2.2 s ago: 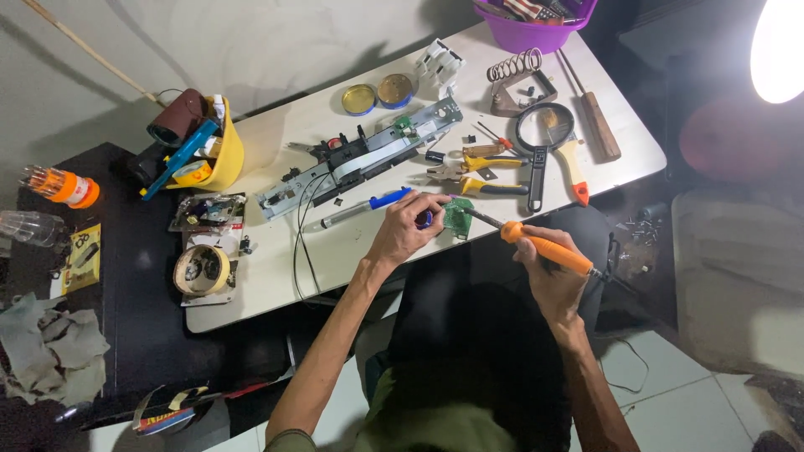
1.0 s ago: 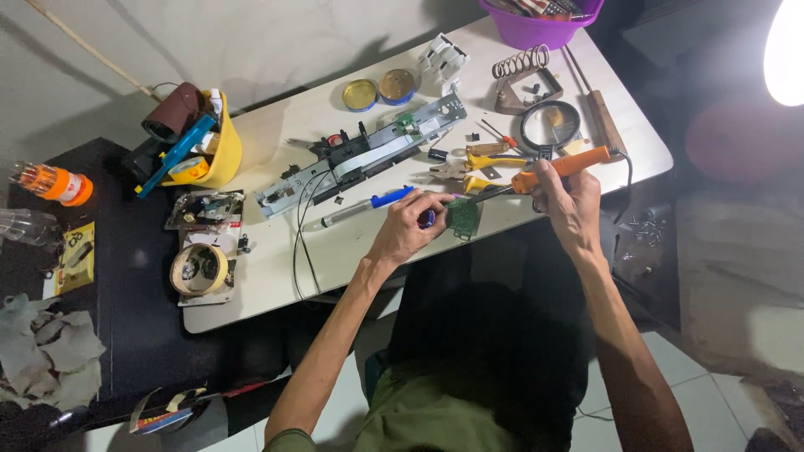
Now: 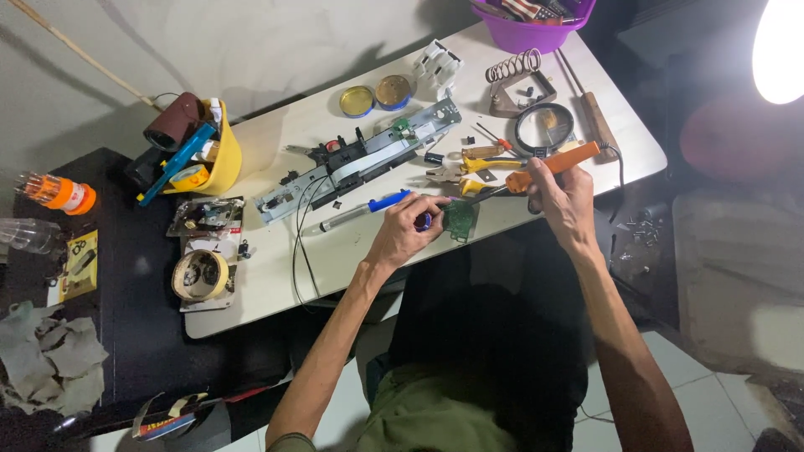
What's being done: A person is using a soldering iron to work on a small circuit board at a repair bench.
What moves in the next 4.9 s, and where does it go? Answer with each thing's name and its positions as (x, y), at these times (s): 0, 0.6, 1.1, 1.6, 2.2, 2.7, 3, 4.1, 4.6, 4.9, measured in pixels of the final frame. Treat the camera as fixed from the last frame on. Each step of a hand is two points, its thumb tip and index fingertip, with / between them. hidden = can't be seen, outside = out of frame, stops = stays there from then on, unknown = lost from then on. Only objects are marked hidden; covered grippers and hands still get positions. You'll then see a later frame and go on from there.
orange soldering iron: (540, 171) (549, 176) (545, 198) (545, 189) stops
right hand: (534, 161)/(528, 169) (548, 164)/(539, 173) (542, 188)/(535, 198) (548, 183)/(539, 191) (544, 180)/(534, 190) (541, 178)/(533, 187) (541, 177)/(532, 190) (541, 178)/(532, 191) stops

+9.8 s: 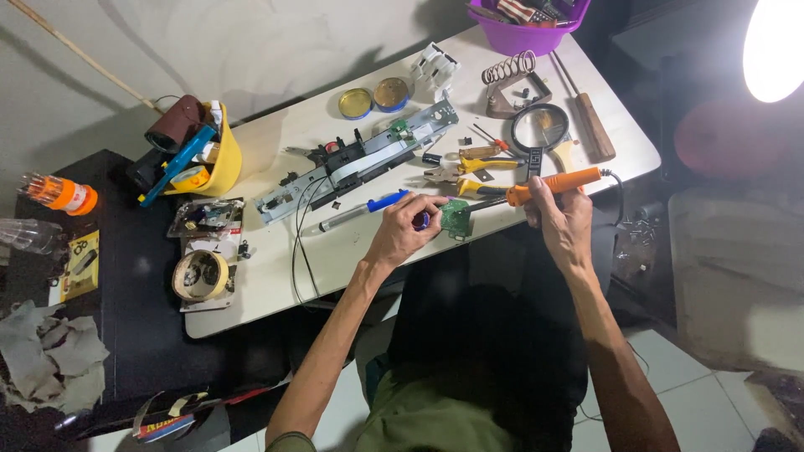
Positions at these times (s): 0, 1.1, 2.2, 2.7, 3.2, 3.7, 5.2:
orange soldering iron: (539, 188) (540, 195) (537, 219) (536, 219) (535, 220) (538, 228) (533, 228)
right hand: (538, 178)/(529, 191) (536, 188)/(529, 195) (530, 211)/(527, 206) (526, 213)/(524, 208) (527, 214)/(525, 208) (527, 221)/(526, 213) (521, 222)/(522, 215)

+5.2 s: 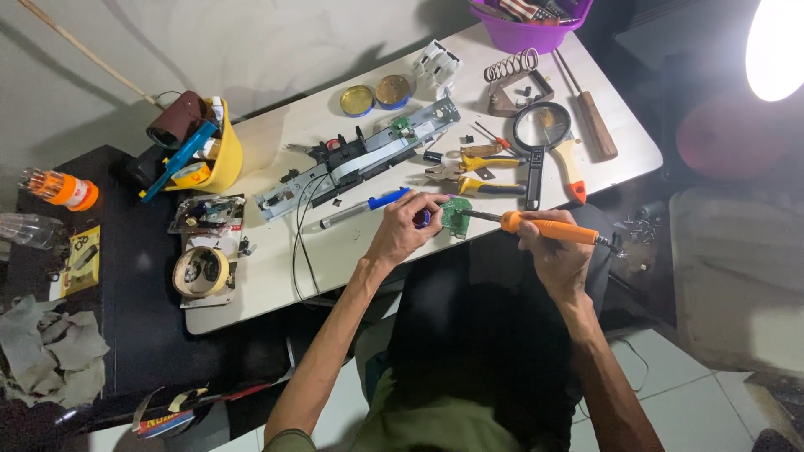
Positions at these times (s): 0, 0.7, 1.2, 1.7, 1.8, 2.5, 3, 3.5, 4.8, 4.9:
orange soldering iron: (535, 226) (536, 227) (536, 227) (538, 227) (536, 227) (536, 222) (536, 224) (538, 239) (530, 243) (530, 243)
right hand: (523, 220)/(525, 212) (523, 220)/(524, 212) (525, 220)/(526, 213) (526, 219)/(526, 211) (525, 220)/(526, 212) (527, 217)/(525, 211) (523, 220)/(524, 213) (524, 229)/(528, 221) (517, 236)/(524, 229) (517, 235)/(523, 229)

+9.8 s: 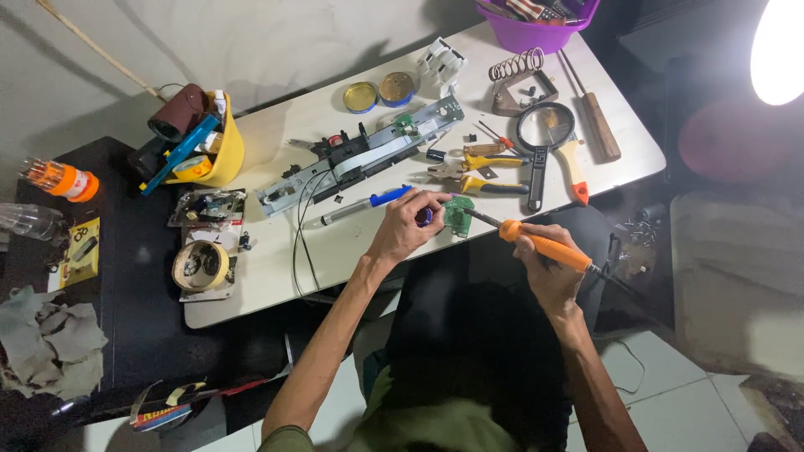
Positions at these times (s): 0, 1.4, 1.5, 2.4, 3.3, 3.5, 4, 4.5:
orange soldering iron: (534, 242) (534, 241) (534, 241) (534, 238) (558, 239) (578, 238) (578, 243) (568, 242)
right hand: (519, 234)/(525, 225) (519, 233)/(524, 225) (519, 232)/(525, 225) (519, 231)/(525, 224) (546, 228)/(546, 221) (574, 233)/(573, 219) (576, 240)/(576, 233) (569, 237)/(564, 232)

